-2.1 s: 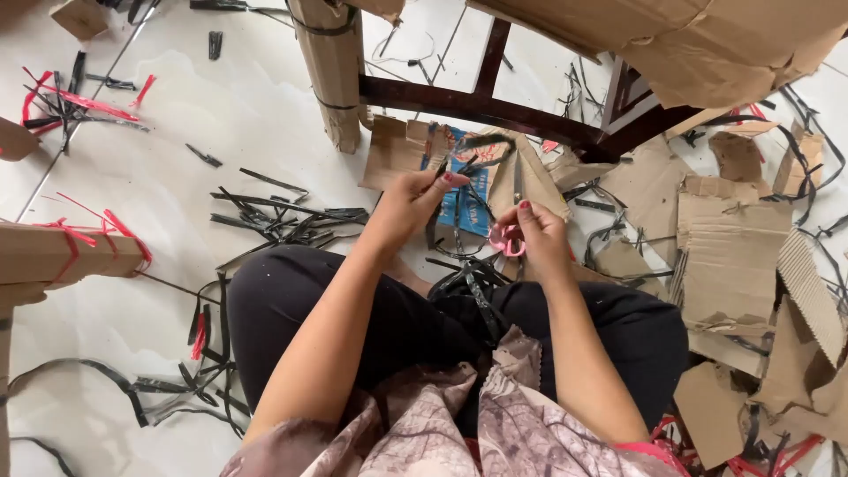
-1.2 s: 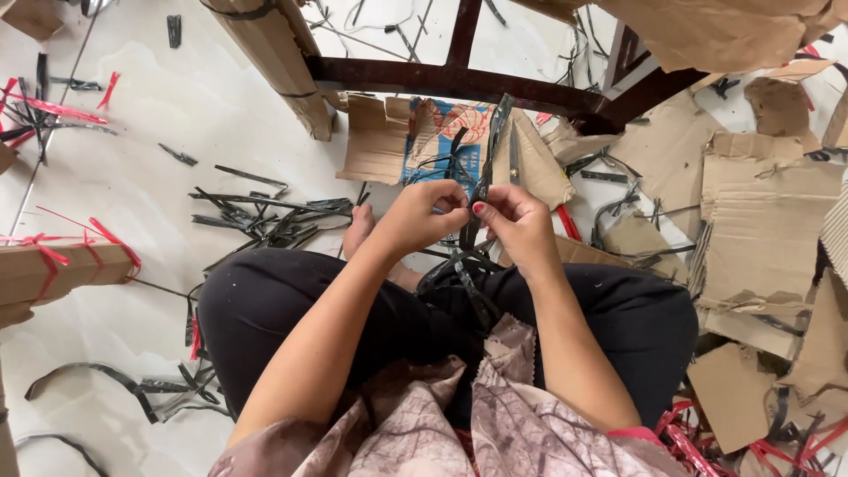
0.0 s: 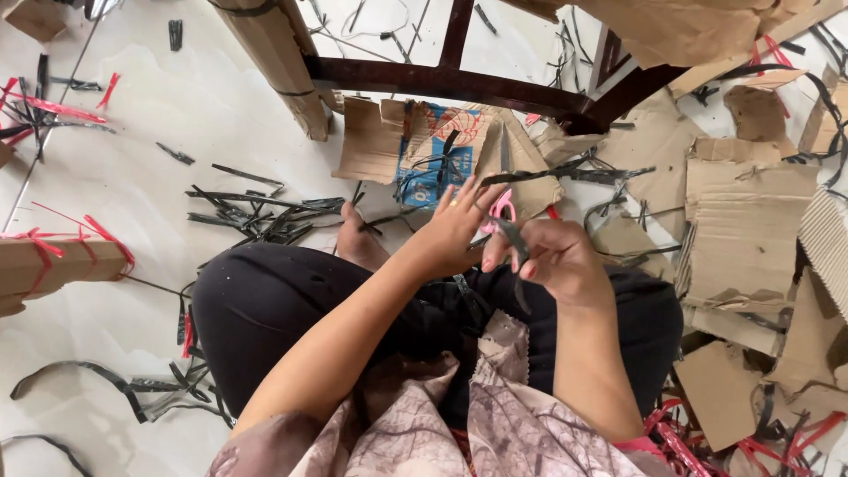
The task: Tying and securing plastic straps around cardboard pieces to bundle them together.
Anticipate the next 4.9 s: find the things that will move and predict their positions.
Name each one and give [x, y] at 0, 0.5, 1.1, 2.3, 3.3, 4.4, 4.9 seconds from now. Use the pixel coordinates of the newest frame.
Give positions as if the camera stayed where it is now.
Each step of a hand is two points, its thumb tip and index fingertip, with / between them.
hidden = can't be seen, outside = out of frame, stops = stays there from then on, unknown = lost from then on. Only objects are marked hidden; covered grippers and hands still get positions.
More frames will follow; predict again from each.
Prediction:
torn cardboard piece with blue print: [411, 148] [411, 148] [411, 148] [411, 148] [414, 161] [476, 84] [425, 67]
black plastic strap: [514, 241] [479, 257] [628, 186] [542, 173] [530, 219] [512, 91] [518, 59]
left hand: [485, 256]/[505, 183] [478, 218]/[502, 203] [418, 246]/[420, 240] [467, 190]/[473, 216] [393, 171]/[389, 172] [371, 75]/[380, 76] [355, 51]/[353, 78]
right hand: [520, 271]/[518, 269] [505, 266]/[509, 256] [671, 205]/[640, 202] [585, 185]/[562, 182] [519, 238]/[527, 233] [476, 99]/[485, 71] [471, 69]/[507, 55]

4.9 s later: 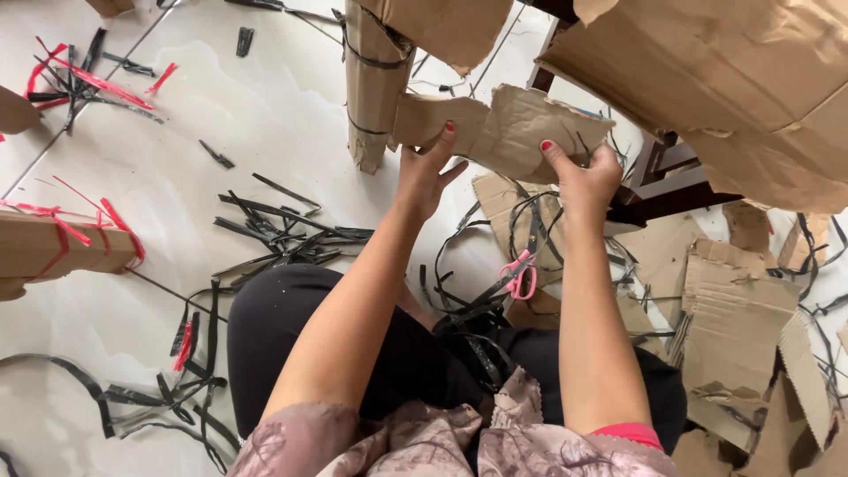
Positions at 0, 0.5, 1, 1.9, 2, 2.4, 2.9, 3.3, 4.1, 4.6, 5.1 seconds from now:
black plastic strap: [580, 143] hidden hidden [529, 176] [528, 172] [547, 160] [524, 146] [444, 117] [451, 117] [463, 127] [461, 109]
left hand: [457, 110]/[427, 125] [452, 113]/[448, 122] [436, 99]/[438, 105] [433, 125]/[433, 107] [426, 135]/[426, 117] [437, 144]/[437, 132] [420, 167]/[429, 161] [422, 149]/[427, 149] [445, 138]/[440, 117] [447, 122]/[446, 118] [462, 131]/[459, 136]
right hand: [537, 142]/[569, 137] [452, 152]/[454, 123] [470, 90]/[471, 103] [428, 119]/[443, 114] [431, 122]/[440, 118] [434, 127]/[447, 122] [421, 96]/[433, 115] [429, 97]/[430, 103] [445, 110]/[447, 109] [485, 158]/[480, 149] [468, 92]/[449, 101]

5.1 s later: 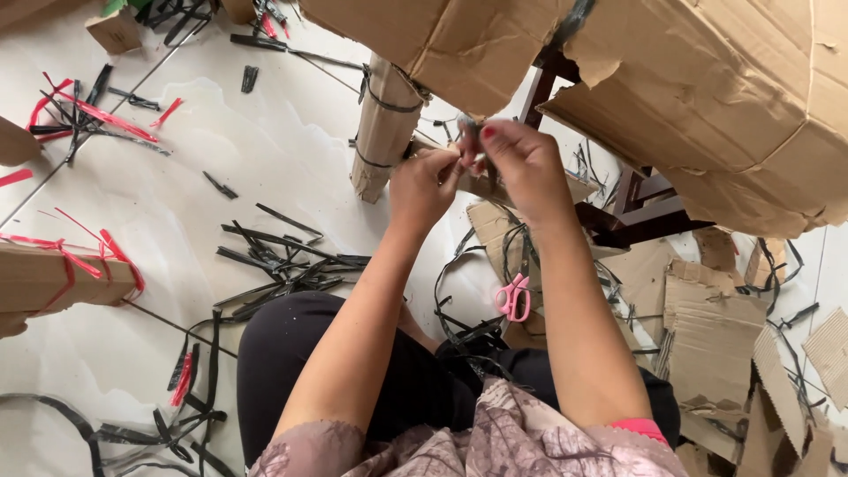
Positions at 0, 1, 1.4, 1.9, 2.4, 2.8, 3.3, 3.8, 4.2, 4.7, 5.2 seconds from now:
black plastic strap: [468, 143] [453, 161] [455, 158] [456, 162] [439, 192] [440, 174] [437, 166] [442, 164] [439, 157] [441, 166] [442, 179]
left hand: [465, 162]/[461, 167] [447, 174]/[444, 150] [466, 174]/[459, 167] [458, 174]/[451, 171] [415, 244]/[420, 261] [453, 198]/[437, 194] [429, 190]/[429, 183] [440, 186]/[439, 181] [452, 178]/[442, 182] [446, 183]/[442, 187] [445, 211]/[443, 216]
right hand: [480, 130]/[462, 138] [461, 159]/[457, 167] [461, 156]/[455, 164] [456, 159]/[449, 163] [456, 158]/[452, 162] [446, 154]/[440, 153] [447, 138]/[445, 134] [456, 122]/[448, 130] [485, 94]/[484, 86] [430, 144]/[443, 133] [415, 139]/[424, 120]

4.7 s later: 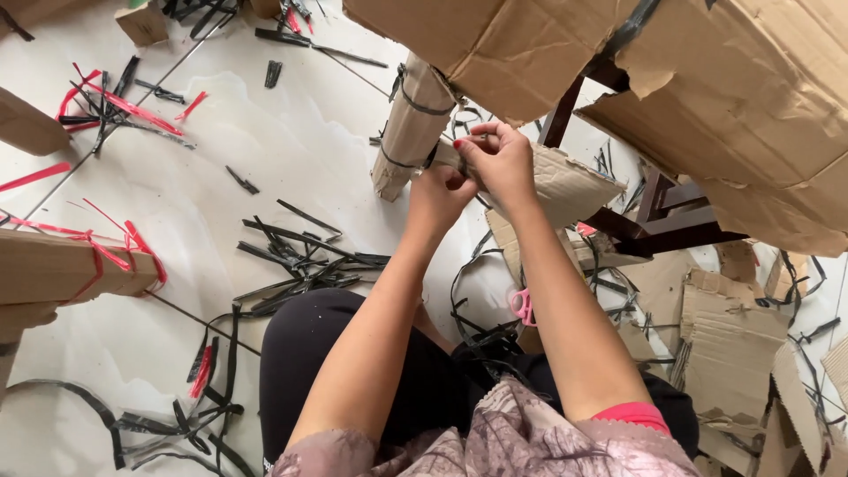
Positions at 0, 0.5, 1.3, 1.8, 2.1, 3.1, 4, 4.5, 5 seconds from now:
black plastic strap: [466, 167] [467, 181] [467, 179] [463, 200] [469, 179] [480, 150] [471, 164] [482, 173] [462, 177]
left hand: [471, 185]/[465, 188] [468, 213]/[465, 217] [453, 255]/[438, 268] [433, 198]/[438, 192] [470, 195]/[483, 201] [477, 173]/[482, 158] [469, 177]/[460, 129] [484, 196]/[486, 186] [448, 228]/[448, 228]
right hand: [457, 145]/[470, 135] [442, 139]/[450, 120] [464, 99]/[466, 103] [458, 124]/[463, 123] [455, 129]/[459, 133] [484, 161]/[486, 156] [487, 174]/[481, 172] [499, 176]/[487, 182] [478, 147]/[490, 150]

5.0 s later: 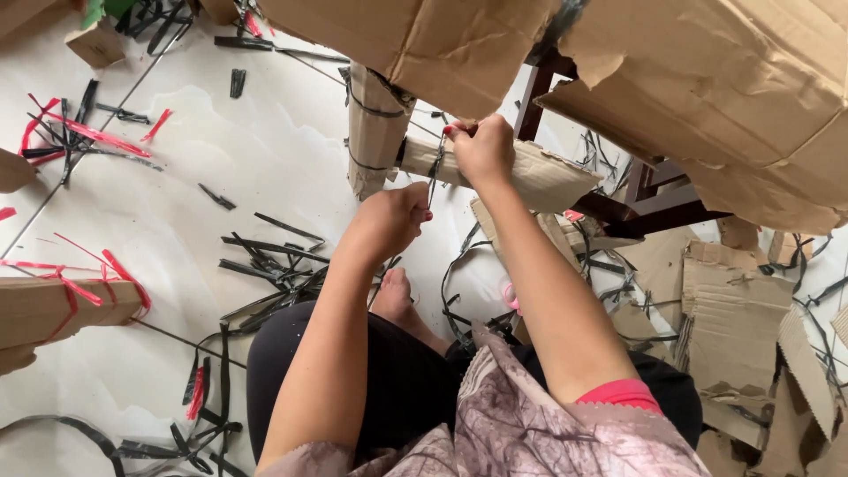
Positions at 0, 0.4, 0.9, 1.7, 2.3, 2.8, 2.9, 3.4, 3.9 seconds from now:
pink-handled scissors: [510, 294] [510, 294] [528, 277] [527, 275] [493, 334] [462, 254] [471, 261] [548, 302] [541, 287]
left hand: [422, 216]/[423, 216] [444, 206]/[449, 210] [435, 175]/[443, 191] [439, 180]/[440, 194] [433, 192]/[415, 208] [437, 201]/[415, 211] [448, 209]/[429, 220] [445, 242]/[435, 234] [469, 211]/[468, 199]
right hand: [449, 130]/[462, 132] [451, 140]/[463, 146] [512, 292]/[514, 292] [514, 297]/[526, 294] [497, 371]/[492, 365] [471, 263]/[475, 281] [468, 279]/[486, 294] [552, 322]/[556, 329] [547, 306]/[544, 309]

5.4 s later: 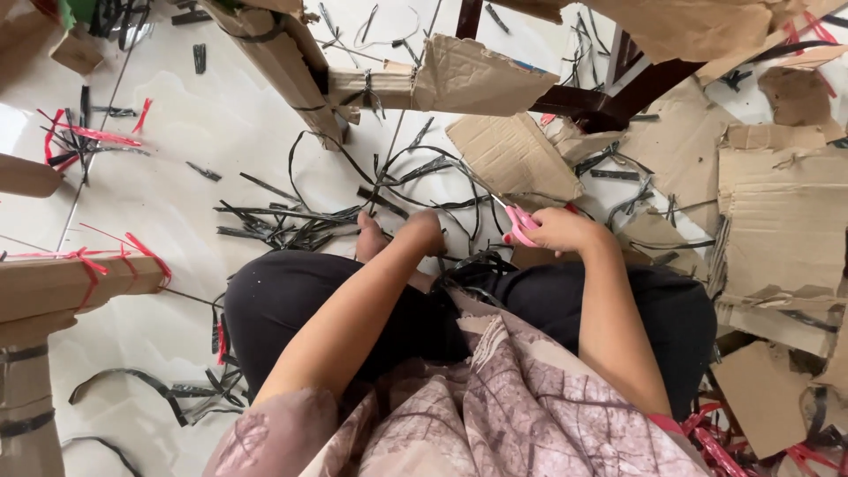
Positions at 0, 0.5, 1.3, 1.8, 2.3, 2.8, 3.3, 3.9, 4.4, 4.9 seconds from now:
pink-handled scissors: [507, 211] [528, 251] [543, 221] [514, 185] stops
black plastic strap: hidden [440, 194] [398, 110] [510, 188] [488, 195] [488, 200] [504, 231] [505, 160] [501, 182] [550, 187]
left hand: [448, 245]/[437, 234] [421, 162]/[428, 156] [433, 155]/[430, 174] [480, 226]/[478, 227] [487, 186]/[486, 177] [484, 185]/[483, 180] [438, 175]/[430, 156] [466, 180]/[477, 139] [500, 212]/[503, 227] [408, 203]/[419, 202]
right hand: [515, 235]/[525, 240] [521, 282]/[535, 276] [550, 254]/[559, 261] [504, 183]/[501, 177] [491, 191]/[488, 199] [495, 188]/[500, 190] [609, 206]/[606, 206] [514, 181]/[519, 186] [513, 164]/[498, 175] [553, 160]/[543, 182]

